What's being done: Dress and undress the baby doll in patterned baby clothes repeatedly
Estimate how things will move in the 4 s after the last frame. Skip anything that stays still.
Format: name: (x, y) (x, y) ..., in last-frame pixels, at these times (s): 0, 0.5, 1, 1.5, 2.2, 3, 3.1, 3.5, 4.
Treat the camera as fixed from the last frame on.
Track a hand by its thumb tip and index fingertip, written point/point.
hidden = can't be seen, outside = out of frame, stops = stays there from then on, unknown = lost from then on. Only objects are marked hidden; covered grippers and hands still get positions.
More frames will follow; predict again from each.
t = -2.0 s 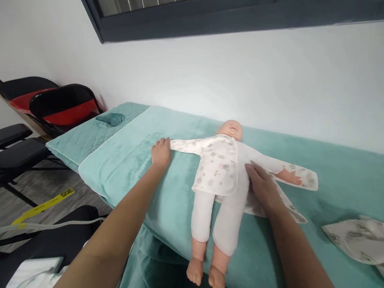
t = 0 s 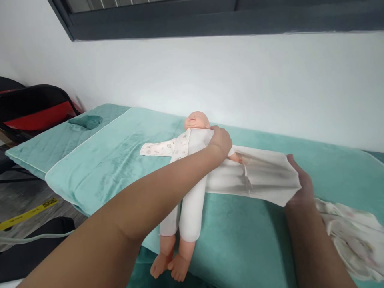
white patterned baby shirt: hidden (208, 161) (199, 165) (192, 165) (189, 176) stops
white patterned baby pants: (354, 236) (354, 236) (354, 236) (354, 236) (330, 228) (156, 201) (153, 216) hidden hidden
left hand: (223, 151)/(224, 145) (238, 152)/(239, 153) (195, 138)/(199, 138) (198, 166)/(203, 160) (202, 185)/(211, 178) (121, 150)/(119, 142) (117, 153)/(103, 138) (162, 186)/(160, 179) (83, 153)/(119, 146)

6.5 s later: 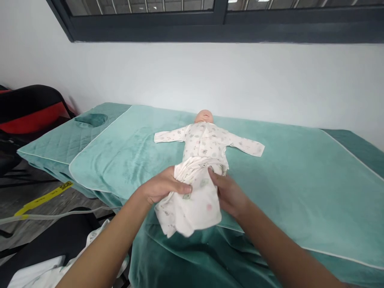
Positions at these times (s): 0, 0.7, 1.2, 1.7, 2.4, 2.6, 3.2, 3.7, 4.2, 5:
white patterned baby shirt: (205, 142) (205, 142) (205, 142) (205, 142) (206, 127) stops
white patterned baby pants: (192, 196) (203, 220) (193, 182) (191, 171) (194, 151) (196, 151) (207, 164) (208, 192) (209, 183) (209, 160)
left hand: (192, 185)/(199, 170) (201, 205)/(205, 201) (196, 156)/(195, 156) (197, 145)/(195, 142) (196, 130)/(193, 128) (196, 133)/(193, 131) (204, 147)/(206, 146) (213, 171)/(210, 166) (207, 169)/(209, 170) (213, 140)/(213, 134)
right hand: (206, 166)/(190, 170) (212, 210)/(209, 211) (214, 164)/(216, 161) unknown

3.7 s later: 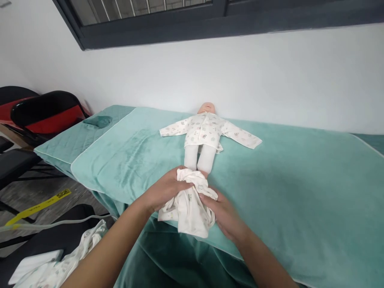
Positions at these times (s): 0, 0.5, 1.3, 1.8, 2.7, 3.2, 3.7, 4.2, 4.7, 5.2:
white patterned baby pants: (191, 206) (198, 194) (200, 168) (199, 166) (182, 168) (183, 170) (187, 171) (187, 168) (184, 163) (189, 165)
left hand: (196, 183)/(197, 177) (197, 179)/(199, 179) (206, 146)/(207, 139) (203, 141)/(203, 139) (187, 150)/(192, 152) (179, 148)/(187, 146) (183, 156)/(190, 154) (183, 154)/(191, 155) (179, 145)/(190, 148) (187, 160)/(194, 153)
right hand: (201, 192)/(198, 189) (209, 180)/(210, 182) (213, 154)/(212, 155) (217, 146)/(218, 148) (187, 153)/(193, 154) (187, 152)/(185, 150) (184, 147)/(184, 147) (183, 146)/(183, 148) (182, 150)/(180, 150) (186, 145)/(184, 146)

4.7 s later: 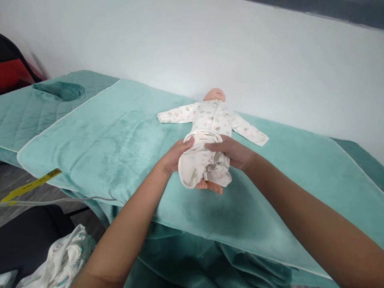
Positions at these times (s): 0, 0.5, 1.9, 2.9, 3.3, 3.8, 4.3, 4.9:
white patterned baby pants: (203, 162) (208, 164) (207, 194) (208, 171) (207, 164) (201, 162) (207, 165) (207, 165)
left hand: (198, 140)/(205, 143) (206, 159)/(209, 150) (203, 195)/(200, 186) (196, 158)/(193, 154) (193, 139)/(192, 145) (193, 144)/(192, 144) (196, 143)/(197, 132) (178, 124)/(179, 128)
right hand: (205, 147)/(196, 145) (210, 140)/(201, 140) (203, 176)/(210, 173) (209, 171)/(205, 167) (212, 158)/(213, 156) (212, 158)/(209, 155) (222, 148)/(221, 141) (258, 130)/(258, 137)

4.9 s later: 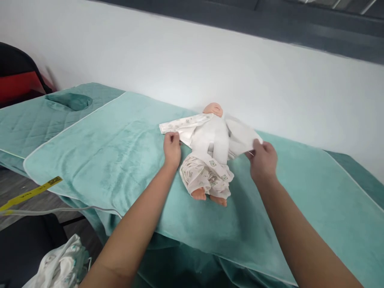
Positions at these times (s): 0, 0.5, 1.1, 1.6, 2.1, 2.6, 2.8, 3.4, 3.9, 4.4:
white patterned baby pants: (205, 174) (205, 174) (205, 174) (205, 174) (207, 174) (206, 166) (208, 164) (209, 165) (209, 161) (207, 160)
left hand: (179, 135)/(179, 139) (182, 139)/(178, 129) (164, 125)/(163, 128) (196, 154)/(196, 155) (193, 163)/(195, 162) (192, 138)/(190, 141) (194, 133)/(192, 135) (202, 136)/(196, 137) (200, 122)/(197, 124) (198, 118)/(197, 120)
right hand: (252, 143)/(253, 150) (234, 163)/(235, 160) (226, 167)/(225, 162) (224, 175)/(228, 175) (230, 163)/(231, 165) (227, 142)/(229, 145) (227, 136)/(231, 140) (224, 134)/(224, 137) (224, 124)/(225, 129) (223, 123)/(222, 128)

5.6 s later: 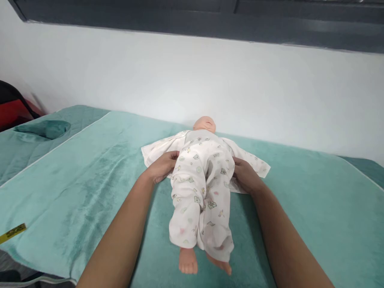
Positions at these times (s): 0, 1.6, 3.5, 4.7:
left hand: (187, 165)/(190, 159) (185, 154)/(179, 158) unknown
right hand: (222, 167)/(220, 164) (220, 159)/(223, 155) (216, 165)/(212, 161) (213, 140)/(218, 143)

